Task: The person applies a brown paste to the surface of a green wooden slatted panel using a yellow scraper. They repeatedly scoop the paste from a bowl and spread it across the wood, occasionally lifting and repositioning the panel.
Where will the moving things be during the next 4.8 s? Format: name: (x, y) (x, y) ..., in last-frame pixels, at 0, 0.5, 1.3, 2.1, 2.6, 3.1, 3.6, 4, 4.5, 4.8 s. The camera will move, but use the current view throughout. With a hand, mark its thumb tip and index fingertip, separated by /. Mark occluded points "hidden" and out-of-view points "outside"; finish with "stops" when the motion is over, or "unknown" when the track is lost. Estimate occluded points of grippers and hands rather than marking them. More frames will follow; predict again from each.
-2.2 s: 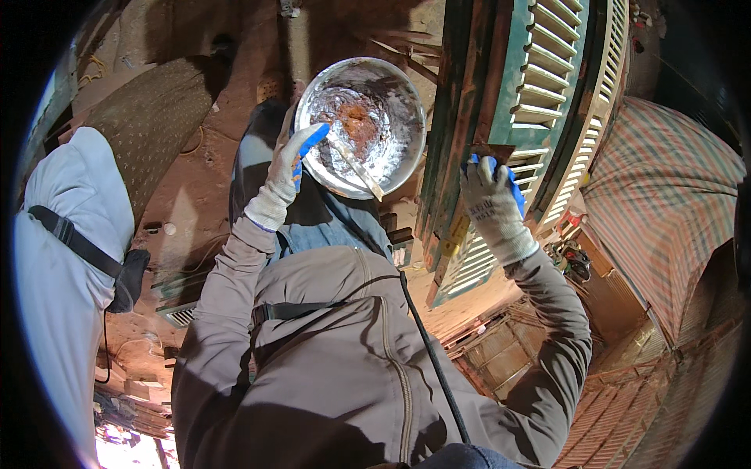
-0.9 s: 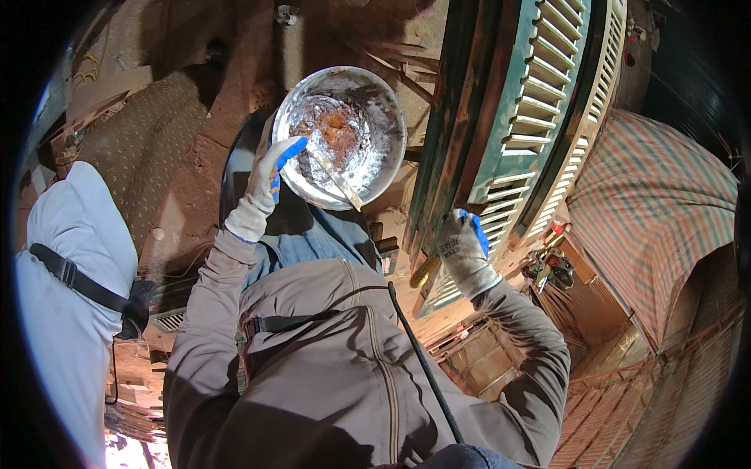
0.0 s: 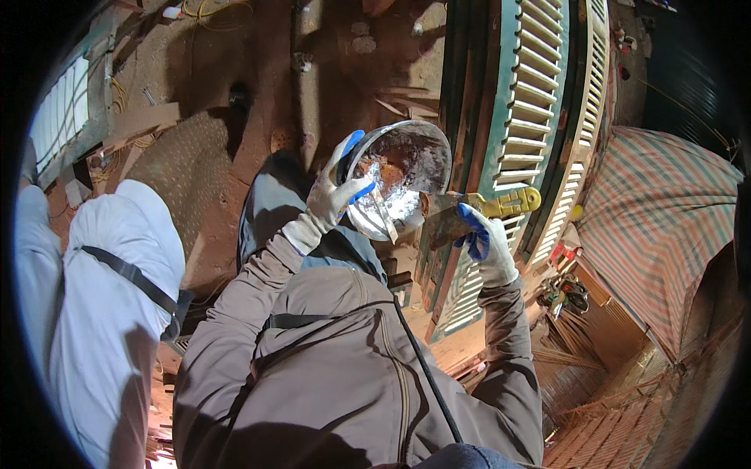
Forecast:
metal bowl of brown paste: (397, 176) (382, 97) outside outside outside outside outside stops
yellow-handled scraper: (481, 211) (524, 127) outside (509, 3) outside outside outside (501, 39) (503, 8) (503, 16)
left hand: (365, 182)/(360, 135) (345, 103)/(330, 69) (339, 5)/outside outside outside outside outside outside outside outside
right hand: (463, 225)/(457, 205) (515, 112)/(514, 87) outside outside outside outside outside (529, 22)/(522, 21) outside (514, 3)/outside

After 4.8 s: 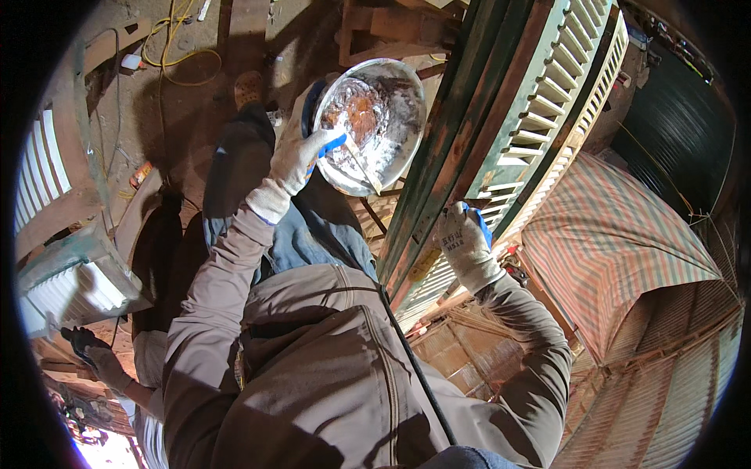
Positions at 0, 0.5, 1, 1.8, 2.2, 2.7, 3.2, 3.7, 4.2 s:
metal bowl of brown paste: (370, 125) (369, 122) (360, 106) outside outside hidden hidden hidden outside
yellow-handled scraper: (445, 238) (454, 213) (458, 199) (560, 78) outside outside outside outside (565, 3)
left hand: (334, 131)/(321, 87) (335, 127)/(322, 86) (325, 116)/(315, 76) (386, 13)/(402, 0) outside unknown
right hand: (468, 210)/(472, 215) (485, 197)/(476, 187) (472, 184)/(474, 179) (537, 62)/(540, 42) outside outside outside outside outside

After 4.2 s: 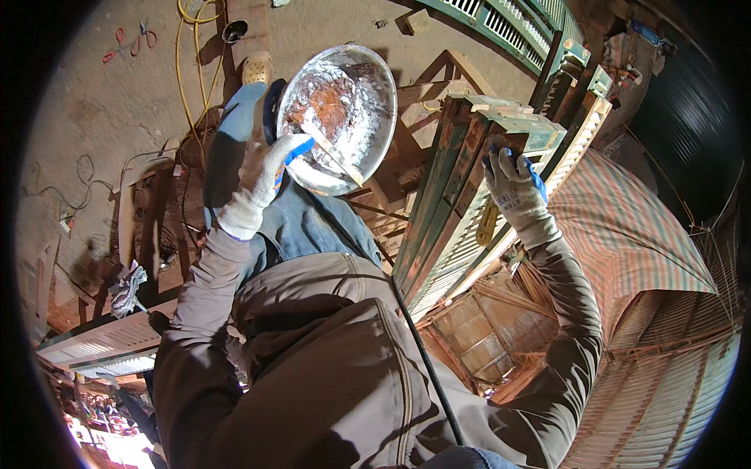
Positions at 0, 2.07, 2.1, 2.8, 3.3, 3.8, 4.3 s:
metal bowl of brown paste: (337, 118) (340, 109) (345, 105) (363, 112) (357, 112) (352, 111) (347, 105)
yellow-handled scraper: (495, 191) (478, 241) (477, 235) (467, 203) (461, 214) (459, 205) (470, 187)
left hand: (283, 146)/(292, 135) (298, 136)/(308, 120) (303, 133)/(312, 118) (324, 139)/(317, 111) (317, 149)/(328, 130) (309, 149)/(319, 132) (298, 148)/(311, 132)
right hand: (508, 175)/(500, 158) (486, 215)/(483, 202) (486, 215)/(483, 202) (485, 190)/(487, 185) (485, 199)/(481, 195) (476, 181)/(478, 173) (485, 168)/(486, 153)

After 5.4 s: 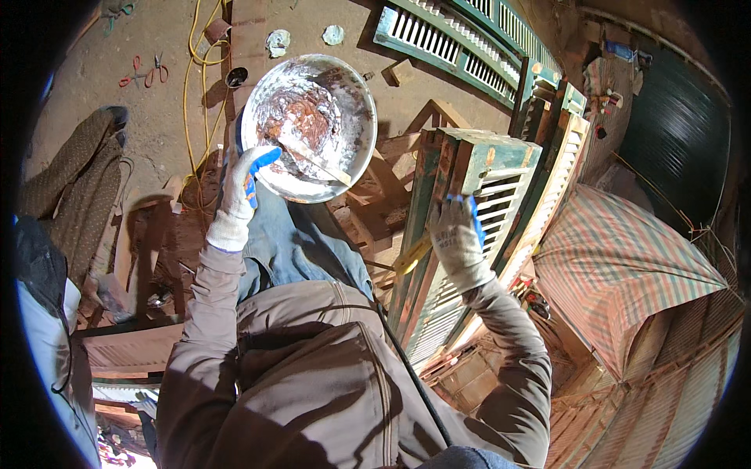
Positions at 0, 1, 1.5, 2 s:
metal bowl of brown paste: (309, 128) (311, 125) (305, 129) (298, 111)
yellow-handled scraper: (431, 238) (430, 223) (447, 210) (381, 254)
left hand: (252, 163)/(267, 148) (247, 153)/(264, 139) (248, 159)/(262, 147) (235, 109)/(250, 105)
right hand: (443, 219)/(445, 209) (440, 211)/(443, 193) (454, 194)/(457, 177) (368, 263)/(376, 244)

